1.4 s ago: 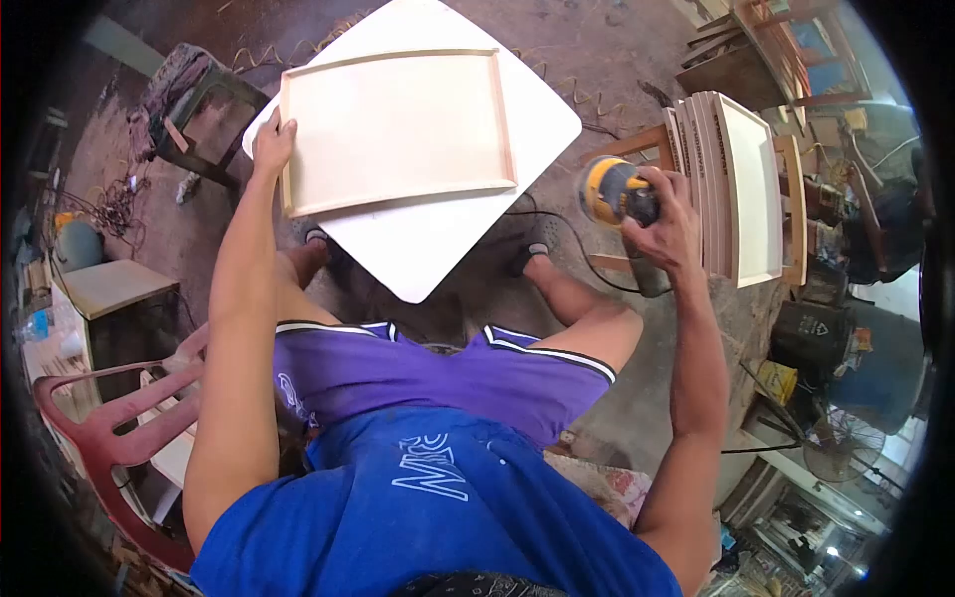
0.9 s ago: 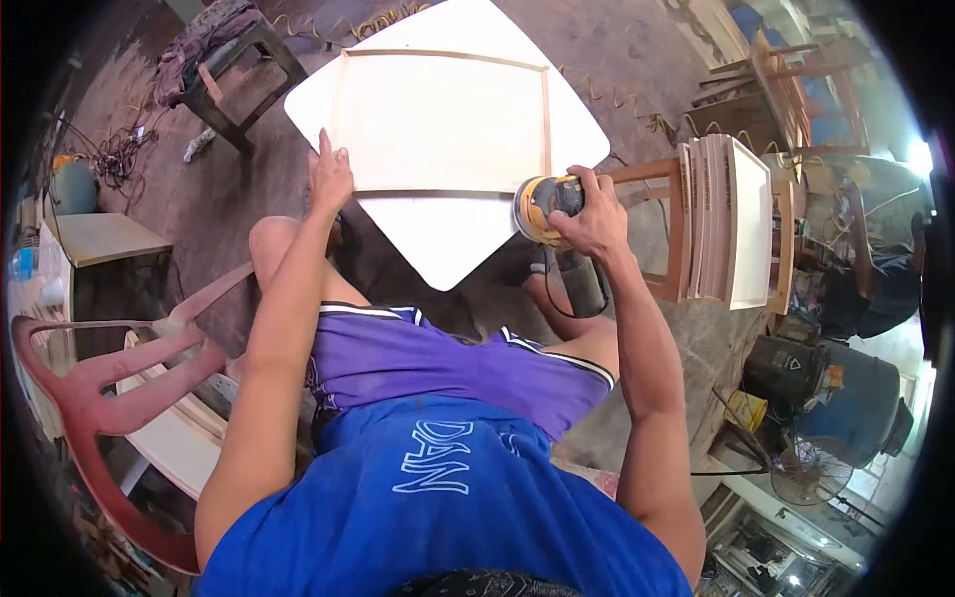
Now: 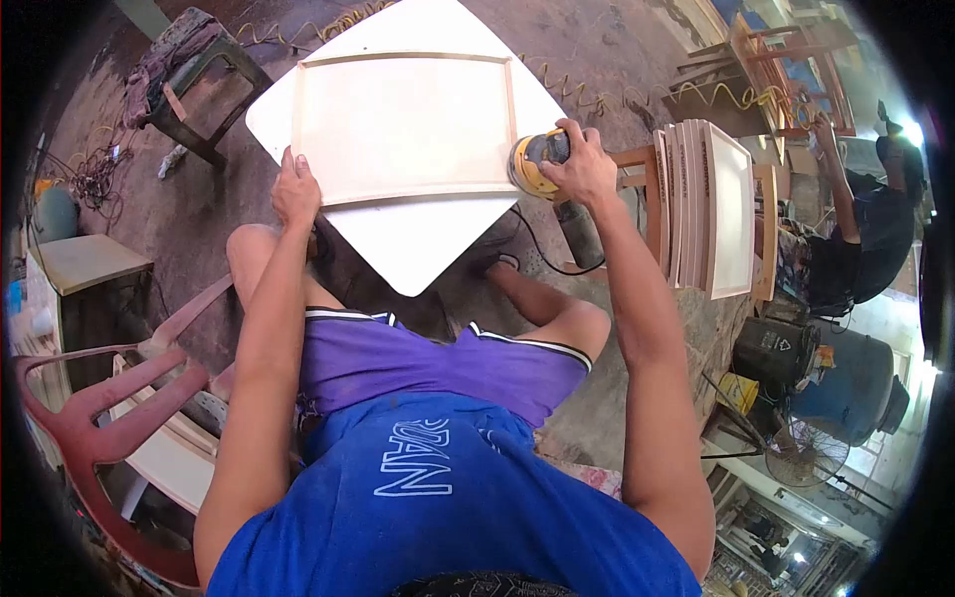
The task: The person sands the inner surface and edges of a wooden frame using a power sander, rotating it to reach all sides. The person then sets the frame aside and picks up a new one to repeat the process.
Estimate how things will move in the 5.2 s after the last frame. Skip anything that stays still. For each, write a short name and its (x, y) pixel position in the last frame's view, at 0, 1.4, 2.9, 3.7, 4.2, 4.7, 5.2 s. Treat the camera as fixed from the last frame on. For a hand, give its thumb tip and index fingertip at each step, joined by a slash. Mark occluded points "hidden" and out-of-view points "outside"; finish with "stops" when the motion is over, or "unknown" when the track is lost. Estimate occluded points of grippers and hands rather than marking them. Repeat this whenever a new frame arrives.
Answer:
yellow and black power sander: (540, 163) (534, 156) (534, 183) (482, 199) (318, 207) (330, 202) (490, 198)
left hand: (300, 158)/(288, 145) (300, 158)/(288, 146) (298, 155)/(287, 143) (297, 155)/(285, 143) (257, 158)/(299, 148) (299, 164)/(300, 152) (320, 192)/(308, 194)
right hand: (545, 167)/(560, 128) (537, 168)/(542, 125) (538, 194)/(542, 149) (485, 211)/(487, 164) (318, 216)/(310, 175) (326, 216)/(329, 171) (495, 203)/(507, 156)

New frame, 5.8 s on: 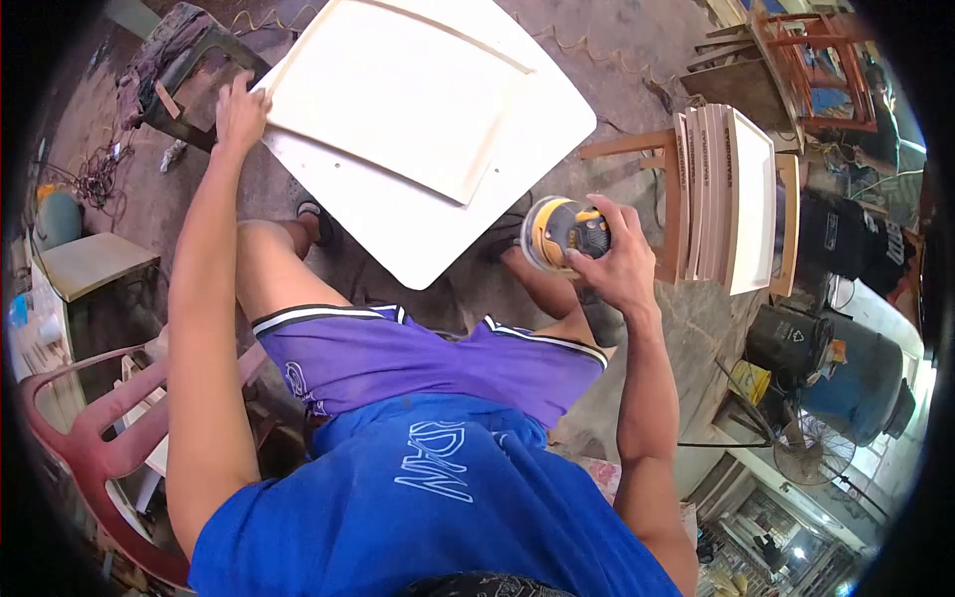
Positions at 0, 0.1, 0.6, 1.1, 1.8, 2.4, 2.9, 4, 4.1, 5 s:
light wooden tray: (400, 93) (408, 93) (402, 94) (403, 115) (401, 123) (403, 115) stops
yellow and black power sander: (566, 234) (550, 229) (547, 235) (487, 247) (456, 225) (467, 212) (480, 211) (551, 158) (558, 148) (515, 183)
left hand: (262, 104)/(258, 94) (273, 84)/(270, 57) (465, 209)/(458, 197) (414, 220)/(416, 184) (383, 180)/(322, 147) (384, 180)/(326, 150) (380, 180)/(327, 147) (372, 179)/(326, 142) stops
right hand: (574, 255)/(592, 199) (560, 251)/(577, 194) (554, 253)/(573, 199) (497, 267)/(497, 211) (471, 240)/(457, 188) (470, 220)/(465, 169) (491, 224)/(480, 168) (553, 163)/(569, 117) (561, 152)/(578, 108) (522, 199)/(521, 146)

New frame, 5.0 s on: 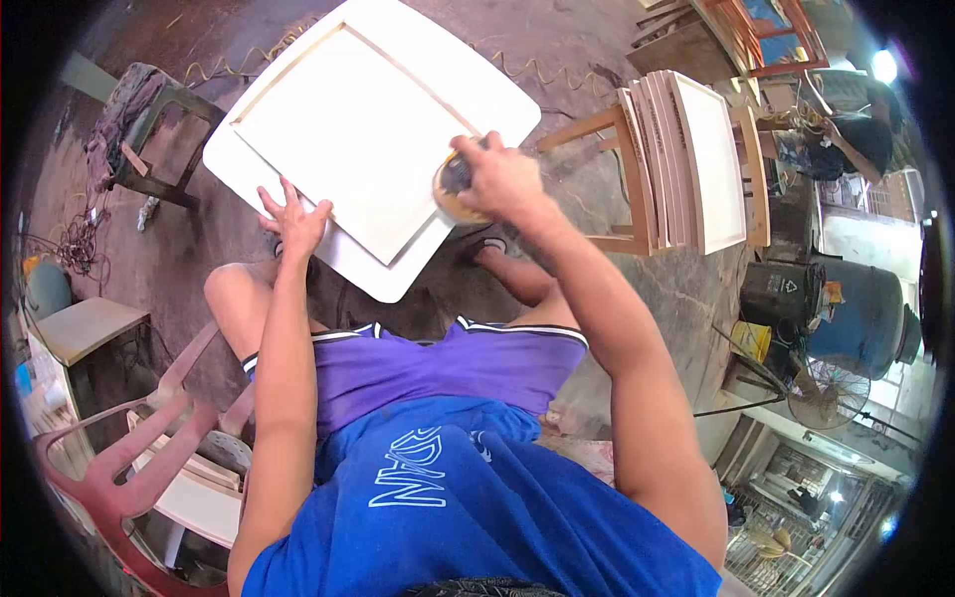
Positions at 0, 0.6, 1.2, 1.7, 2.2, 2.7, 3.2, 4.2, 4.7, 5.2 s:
light wooden tray: (358, 140) (358, 138) (361, 142) (357, 143) (361, 139) (361, 140) (361, 141) (370, 144) (378, 160) (378, 154)
yellow and black power sander: (460, 182) (503, 139) (424, 206) (490, 159) (420, 233) (503, 163) (453, 214) (372, 258) (560, 206) (533, 227)
left hand: (328, 207)/(280, 177) (329, 204)/(279, 176) (325, 205)/(274, 177) (325, 208)/(276, 181) (324, 204)/(278, 174) (324, 205)/(280, 171) (324, 204)/(281, 172) (324, 205)/(279, 170) (308, 201)/(282, 153) (293, 132)/(293, 130)
right hand: (468, 196)/(459, 147) (510, 140)/(520, 97) (420, 223)/(419, 173) (497, 165)/(503, 118) (432, 253)/(414, 205) (510, 174)/(510, 124) (468, 228)/(444, 178) (390, 281)/(359, 242) (571, 216)/(565, 162) (552, 250)/(547, 191)

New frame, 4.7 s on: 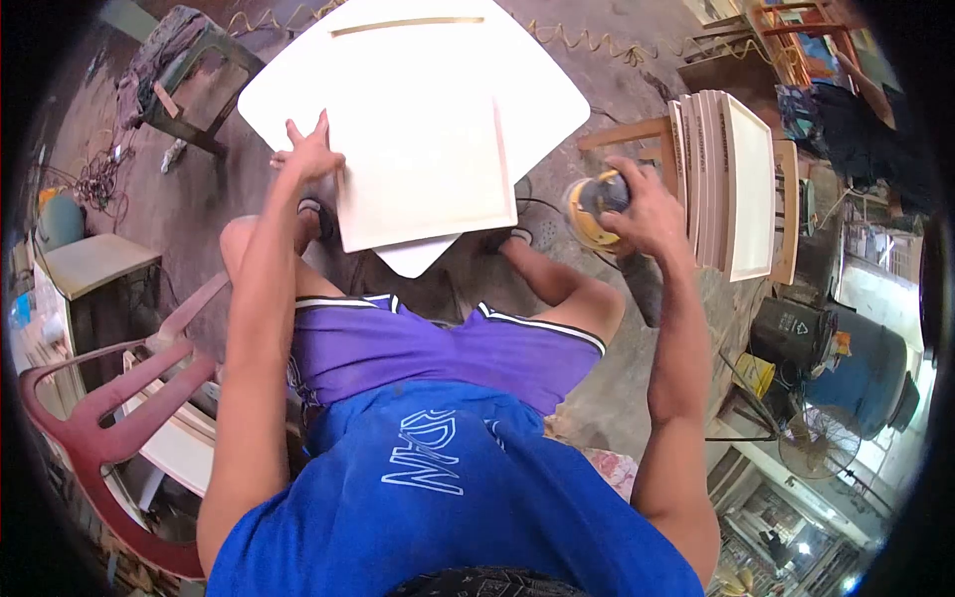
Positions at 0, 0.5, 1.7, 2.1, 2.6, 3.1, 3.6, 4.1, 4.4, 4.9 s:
light wooden tray: (419, 131) (420, 126) (408, 109) (404, 109) (404, 110) (408, 111) (420, 108) stops
yellow and black power sander: (600, 207) (571, 224) (442, 216) (433, 206) (433, 205) (436, 204) (498, 132) (452, 186) (523, 98) (460, 189)
left hand: (341, 163)/(321, 111) (335, 91)/(335, 88) (336, 155)/(291, 133) (341, 151)/(298, 132) (343, 152)/(300, 133) (346, 153)/(301, 134) (344, 154)/(287, 147) stops
right hand: (609, 220)/(612, 165) (587, 251)/(591, 191) (443, 235)/(431, 189) (432, 223)/(420, 181) (432, 216)/(421, 178) (442, 211)/(425, 175) (508, 140)/(512, 89) (443, 212)/(448, 165) (528, 98)/(538, 55) (465, 215)/(451, 175)

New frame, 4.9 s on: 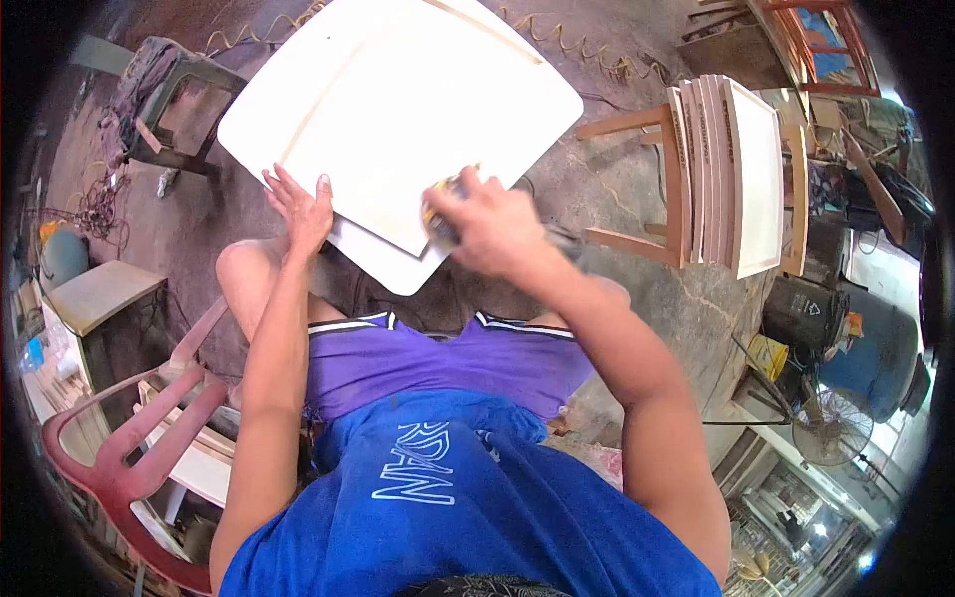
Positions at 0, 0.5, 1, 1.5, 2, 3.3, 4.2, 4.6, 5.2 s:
light wooden tray: (410, 119) (405, 125) (409, 129) (402, 127) (413, 128) (390, 130) (397, 127) stops
yellow and black power sander: (445, 210) (529, 96) (445, 208) (463, 204) (560, 138) (525, 143) (456, 182) (542, 153) (542, 132)
left hand: (326, 178)/(272, 168) (328, 176)/(275, 166) (330, 174)/(277, 163) (333, 175)/(280, 163) (353, 200)/(301, 189) (328, 165)/(266, 158) stops
right hand: (451, 238)/(433, 197) (525, 90)/(520, 43) (456, 225)/(434, 176) (478, 216)/(455, 165) (567, 137)/(582, 89) (531, 151)/(546, 102) (444, 197)/(463, 149) (544, 157)/(564, 113) (544, 137)/(558, 90)

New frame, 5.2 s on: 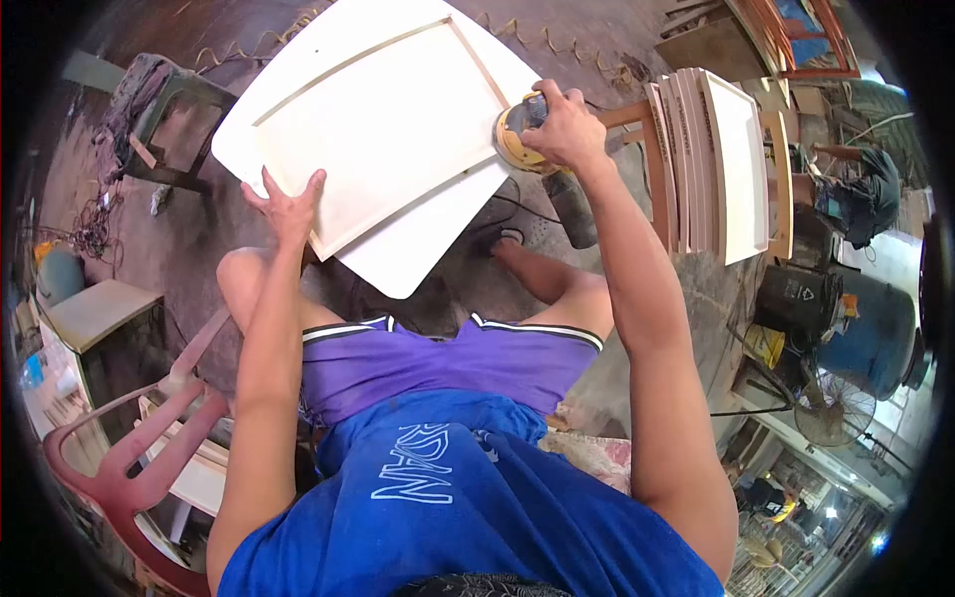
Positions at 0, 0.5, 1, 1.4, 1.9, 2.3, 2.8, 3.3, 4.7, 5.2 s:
yellow and black power sander: (525, 133) (507, 154) (392, 202) (486, 168) (346, 232) (542, 188) (589, 234) (542, 222) (460, 211) (391, 240)
right hand: (528, 137)/(539, 91) (508, 152)/(512, 102) (401, 225)/(386, 170) (477, 181)/(498, 126) (353, 255)/(339, 208) (546, 185)/(554, 134) (602, 246)/(626, 191) (555, 234)/(563, 172) (470, 222)/(476, 161) (397, 260)/(383, 205)

